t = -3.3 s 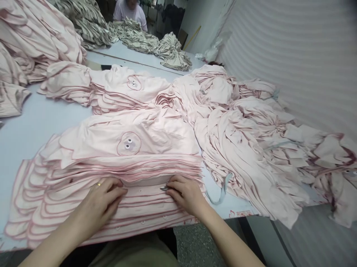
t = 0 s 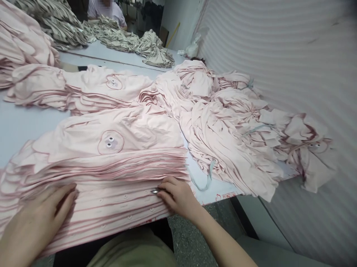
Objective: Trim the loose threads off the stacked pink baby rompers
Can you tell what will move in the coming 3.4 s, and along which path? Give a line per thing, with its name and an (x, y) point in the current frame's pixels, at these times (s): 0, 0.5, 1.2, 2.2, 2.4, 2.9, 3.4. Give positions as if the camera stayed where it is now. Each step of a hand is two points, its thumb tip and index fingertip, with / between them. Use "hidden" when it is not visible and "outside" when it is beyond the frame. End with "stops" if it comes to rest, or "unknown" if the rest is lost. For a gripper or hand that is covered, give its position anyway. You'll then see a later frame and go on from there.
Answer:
metal thread snips: (156, 191) (151, 190) (152, 192) (129, 196) (128, 195) (80, 206) (77, 204)
stack of pink baby rompers: (100, 169) (102, 172) (102, 173) (105, 173) (105, 172) (109, 172) (108, 172)
left hand: (74, 196)/(73, 187) (72, 197)/(74, 190) (72, 198)/(74, 191) (68, 199)/(74, 189) (62, 205)/(70, 199) (58, 211)/(73, 200) (55, 218)/(69, 201)
right hand: (161, 190)/(159, 189) (156, 190)/(153, 190) (155, 189)/(153, 191) (131, 195)/(133, 196) (131, 195)/(132, 196) (82, 208)/(86, 205) (80, 208)/(85, 206)

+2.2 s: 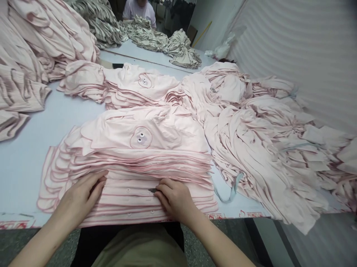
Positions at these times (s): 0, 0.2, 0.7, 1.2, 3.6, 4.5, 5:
metal thread snips: (153, 191) (153, 190) (111, 190) (109, 188) (185, 191) (141, 192) (109, 193)
left hand: (104, 182)/(106, 174) (99, 186)/(103, 182) (96, 191)/(106, 183) (93, 196)/(103, 183) unknown
right hand: (156, 190)/(156, 192) (157, 190)/(156, 191) (112, 192)/(115, 190) (111, 192)/(114, 191) (188, 192)/(185, 191) (144, 193)/(143, 192) (111, 196)/(112, 193)

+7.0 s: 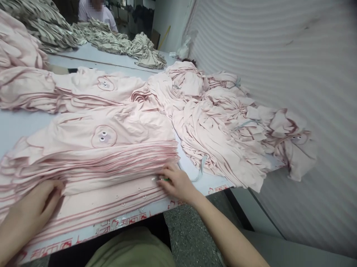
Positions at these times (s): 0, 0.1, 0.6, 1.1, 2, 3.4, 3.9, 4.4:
metal thread snips: (160, 178) (147, 185) (143, 187) (135, 190) (92, 201) (168, 177) (168, 189) (160, 192)
left hand: (59, 189)/(60, 187) (60, 192)/(64, 190) (60, 194)/(65, 191) (57, 197)/(64, 190) (60, 213)/(66, 212) unknown
right hand: (158, 180)/(156, 174) (152, 188)/(150, 183) (146, 187)/(145, 186) (137, 189)/(135, 188) (96, 203)/(95, 200) (170, 178)/(167, 175) (170, 192)/(169, 189) (162, 194)/(160, 190)

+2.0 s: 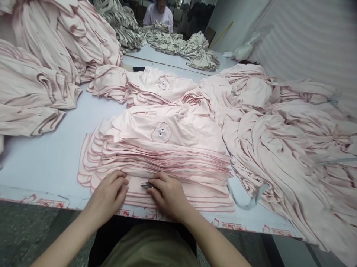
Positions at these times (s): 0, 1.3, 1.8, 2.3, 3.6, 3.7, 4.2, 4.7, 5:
metal thread snips: (146, 185) (217, 190) (214, 203) (207, 203) (134, 196) (133, 196) (133, 195) (132, 195) (155, 199)
stack of pink baby rompers: (156, 158) (144, 155) (153, 152) (152, 156) (158, 158) (158, 158) (156, 158) (157, 158) (155, 157)
right hand: (150, 188)/(148, 185) (219, 193)/(216, 188) (218, 207)/(216, 203) (210, 206)/(207, 201) (136, 199)/(137, 197) (135, 199)/(137, 197) (134, 199)/(136, 197) (134, 198)/(136, 197) (157, 204)/(158, 196)

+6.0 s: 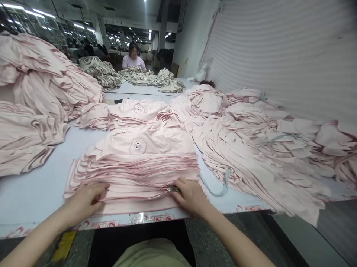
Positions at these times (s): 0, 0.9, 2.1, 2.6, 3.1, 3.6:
metal thread snips: (173, 189) (185, 176) (177, 184) (177, 176) (179, 174) (178, 169)
left hand: (101, 200)/(96, 205) (103, 175)/(105, 176) (102, 195)/(100, 195) (111, 177)/(114, 172) (111, 187)/(113, 183) (113, 179)/(118, 172)
right hand: (174, 190)/(176, 189) (185, 177)/(181, 174) (179, 185)/(170, 182) (181, 179)/(176, 174) (185, 178)/(179, 173) (178, 170)/(177, 168)

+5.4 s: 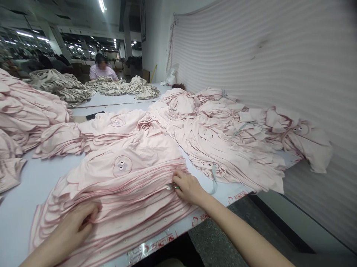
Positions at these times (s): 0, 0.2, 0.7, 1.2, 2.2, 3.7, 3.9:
metal thread snips: (172, 187) (176, 186) (173, 176) (173, 179) (171, 179) (166, 174) (165, 176)
stack of pink baby rompers: (116, 197) (115, 195) (119, 196) (118, 195) (117, 193) (121, 188) (122, 189)
left hand: (88, 222)/(88, 224) (96, 217)/(98, 213) (95, 200)/(97, 199) (91, 218)/(93, 218) (103, 213)/(105, 205) (104, 194)/(103, 187) (103, 201)/(104, 186)
right hand: (178, 187)/(174, 185) (181, 188)/(176, 185) (176, 177)/(171, 172) (180, 179)/(172, 174) (180, 181)/(175, 179) (168, 177)/(164, 169) (167, 179)/(163, 170)

